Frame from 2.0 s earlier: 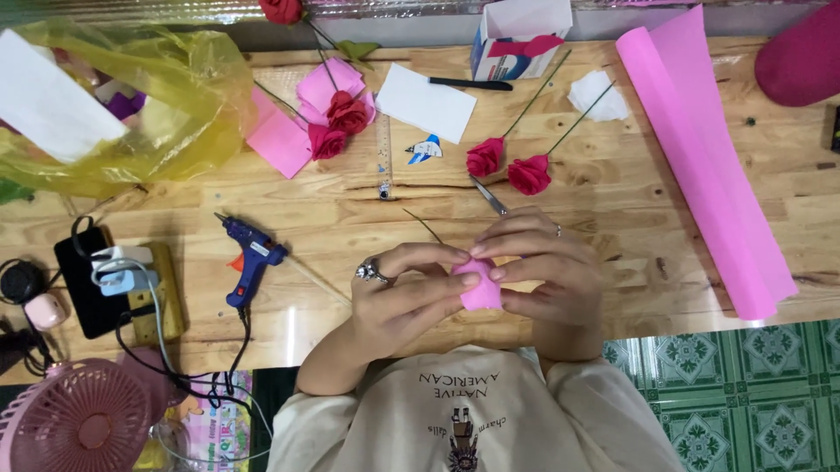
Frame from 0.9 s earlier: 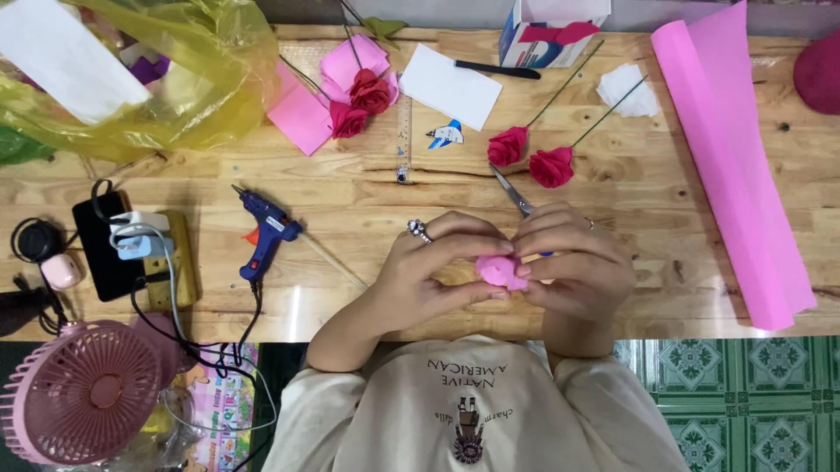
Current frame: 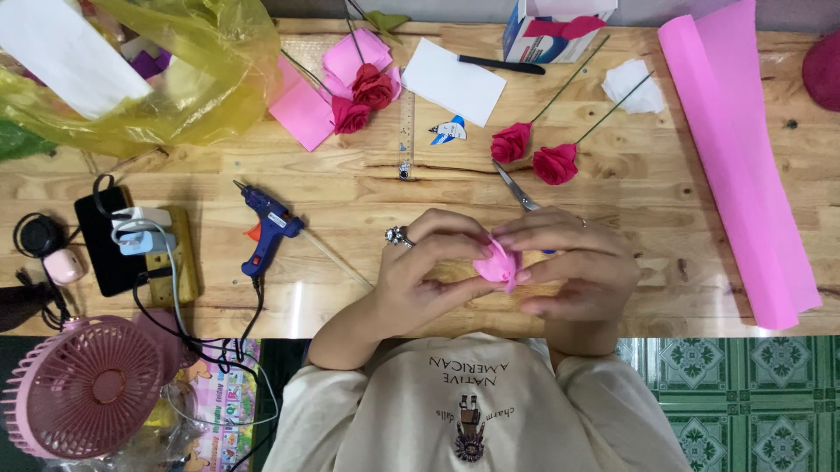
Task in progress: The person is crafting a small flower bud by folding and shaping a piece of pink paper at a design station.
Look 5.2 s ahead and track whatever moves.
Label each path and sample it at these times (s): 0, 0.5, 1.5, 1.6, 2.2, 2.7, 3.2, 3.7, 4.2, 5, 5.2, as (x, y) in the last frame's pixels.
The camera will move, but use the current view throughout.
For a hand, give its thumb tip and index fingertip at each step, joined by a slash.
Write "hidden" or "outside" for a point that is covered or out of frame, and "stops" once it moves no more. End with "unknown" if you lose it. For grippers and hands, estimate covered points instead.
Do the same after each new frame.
pink paper flower bud on wire stem: (493, 269) (505, 278) (508, 287) (510, 289) (510, 292) (515, 300) (515, 305) (516, 299) (518, 296) (520, 294) (519, 289)
pink crepe paper petal: (504, 261) (507, 272) (508, 284) (510, 285) (510, 288) (513, 298) (514, 301) (515, 294) (516, 291) stops
left hand: (504, 282)/(490, 253) (503, 278)/(493, 262) (514, 300)/(507, 274) (512, 298)/(506, 276) (505, 306)/(499, 280) (506, 307)/(505, 297) (506, 315)/(505, 299) (505, 303)/(497, 289) (505, 303)/(502, 286) stops
right hand: (508, 293)/(519, 280) (511, 286)/(525, 280) (517, 300)/(533, 296) (518, 302)/(532, 296) (510, 308)/(522, 292) (508, 311)/(514, 291) (501, 314)/(513, 294) (499, 308)/(511, 291) (504, 306)/(517, 290) stops

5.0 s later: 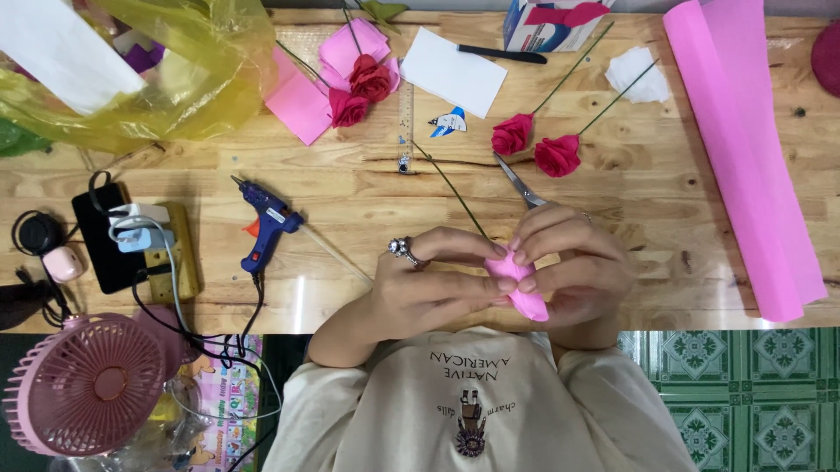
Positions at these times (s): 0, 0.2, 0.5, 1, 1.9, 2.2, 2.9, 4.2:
pink paper flower bud on wire stem: (521, 291) (521, 286) (518, 282) (514, 277) (506, 272) (509, 276) (507, 260) (512, 267)
pink crepe paper petal: (518, 286) (518, 282) (517, 279) (514, 274) (506, 268) (509, 273) (507, 255) (512, 263)
left hand: (501, 297)/(506, 291) (503, 297)/(506, 286) (501, 291)/(501, 284) (497, 284)/(494, 268) (497, 284)/(498, 263) (498, 290)/(502, 267) (491, 274)/(494, 256) (497, 281)/(500, 266)
right hand: (505, 310)/(520, 289) (509, 308)/(518, 286) (509, 299)/(517, 282) (512, 292)/(525, 273) (504, 284)/(525, 270) (507, 294)/(526, 273) (503, 281)/(523, 282) (511, 294)/(529, 281)

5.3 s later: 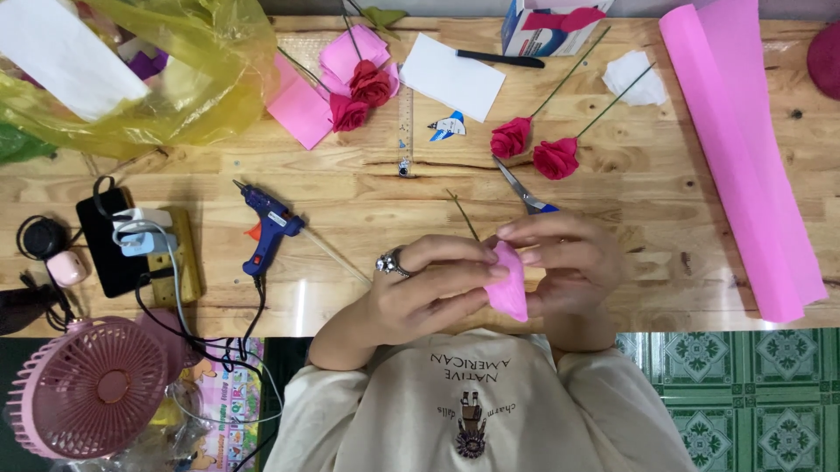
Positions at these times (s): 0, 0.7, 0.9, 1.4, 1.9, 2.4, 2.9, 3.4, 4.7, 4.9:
pink paper flower bud on wire stem: (507, 286) (505, 282) (505, 282) (504, 283) (505, 290) (506, 295) (510, 293) (509, 289) (513, 269) (512, 273)
pink crepe paper petal: (507, 282) (505, 280) (505, 280) (503, 279) (506, 286) (510, 290) (511, 293) (509, 288) (512, 239) (513, 251)
left hand: (491, 295)/(499, 277) (494, 289)/(500, 264) (495, 288)/(497, 259) (491, 288)/(492, 263) (493, 295)/(498, 276) (493, 299)/(501, 280) (507, 301)/(510, 267) (506, 294)/(512, 257) (510, 289)/(496, 249) (507, 282)/(496, 247)
right hand: (503, 306)/(523, 260) (494, 305)/(519, 262) (493, 303)/(516, 266) (498, 302)/(518, 271) (510, 300)/(531, 271) (524, 303)/(533, 288) (525, 299)/(531, 298) (526, 294)/(525, 294) (542, 255)/(545, 250) (542, 274)/(543, 268)

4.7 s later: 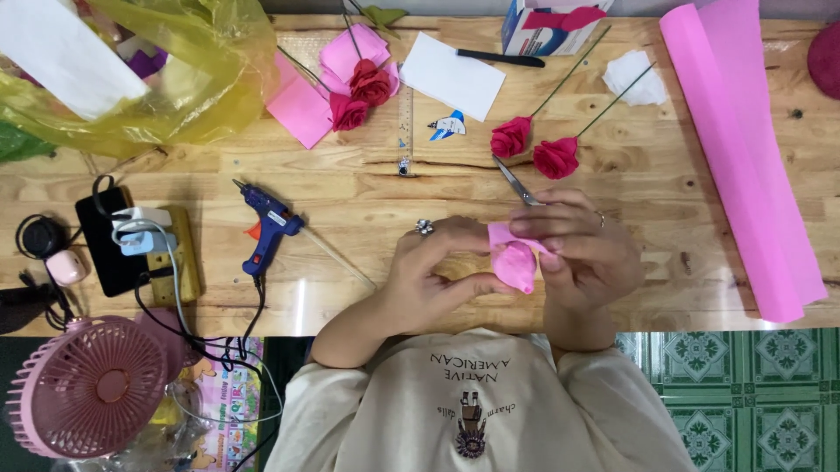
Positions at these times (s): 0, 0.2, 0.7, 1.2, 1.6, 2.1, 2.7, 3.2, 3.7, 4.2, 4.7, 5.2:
pink crepe paper petal: (512, 237) (513, 249) (517, 264) (521, 269) (519, 270) (516, 268) (512, 268) (506, 258) (506, 252) (507, 255) (508, 256) (499, 264)
left hand: (510, 287)/(496, 247) (507, 280)/(496, 245) (503, 280)/(481, 238) (503, 278)/(503, 252) (498, 281)/(498, 255) (499, 281)/(499, 258) (497, 281)/(502, 272) (493, 276)/(504, 275) (497, 270)/(497, 253) (499, 276)/(502, 269) (501, 276)/(507, 267) (490, 274)/(501, 253)
right hand: (541, 253)/(545, 248) (542, 272)/(542, 266) (543, 286)/(542, 277) (546, 288)/(543, 278) (533, 290)/(535, 278) (526, 290)/(533, 283) (514, 297)/(526, 301) (507, 283)/(524, 268) (506, 280)/(527, 266) (520, 291)/(529, 273) (521, 286)/(534, 263) (506, 282)/(516, 271)

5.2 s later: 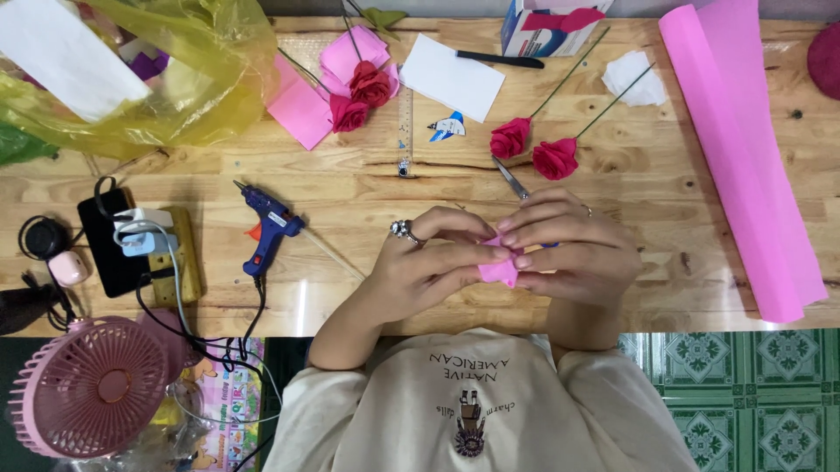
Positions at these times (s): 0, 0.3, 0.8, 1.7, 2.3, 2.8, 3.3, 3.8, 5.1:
pink paper flower bud on wire stem: (497, 265) (488, 274) (491, 297) (491, 302) (494, 300) (491, 300) (491, 299) (488, 299) (494, 306)
pink crepe paper petal: (497, 264) (488, 272) (491, 294) (489, 299) (496, 298) (491, 297) (493, 296) (489, 296) (493, 304)
left hand: (489, 273)/(499, 253) (481, 284)/(490, 262) (483, 305)/(488, 288) (486, 315)/(474, 293) (484, 307)/(477, 296) (484, 307)/(479, 300) (479, 311)/(477, 304) (478, 311)/(477, 303) (479, 312)/(486, 311)
right hand: (504, 282)/(515, 270) (496, 287)/(498, 276) (501, 304)/(496, 293) (499, 316)/(495, 302) (499, 311)/(496, 296) (505, 308)/(507, 301) (507, 308)/(515, 304) (499, 312)/(512, 313) (500, 313)/(491, 282)

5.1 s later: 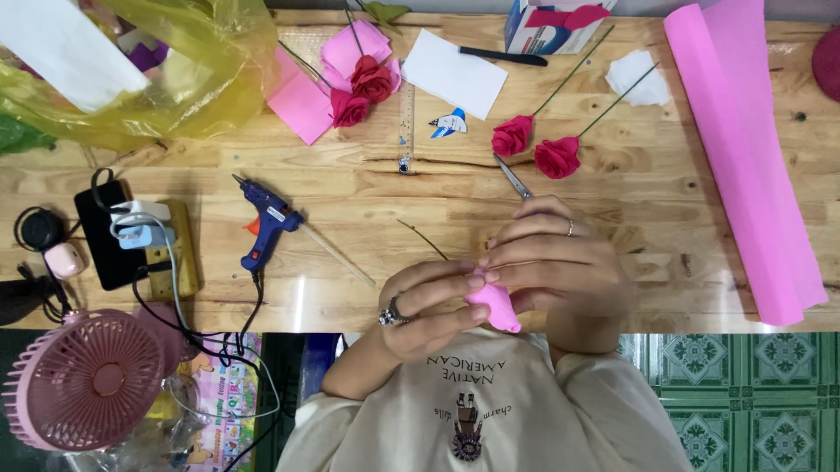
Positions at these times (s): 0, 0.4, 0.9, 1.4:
left hand: (479, 313)/(486, 312) (473, 312)/(481, 312) (477, 316)/(474, 303) (470, 303)/(474, 290)
right hand: (500, 314)/(492, 282) (486, 311)/(485, 281) (486, 321)/(484, 289) (500, 293)/(493, 277)

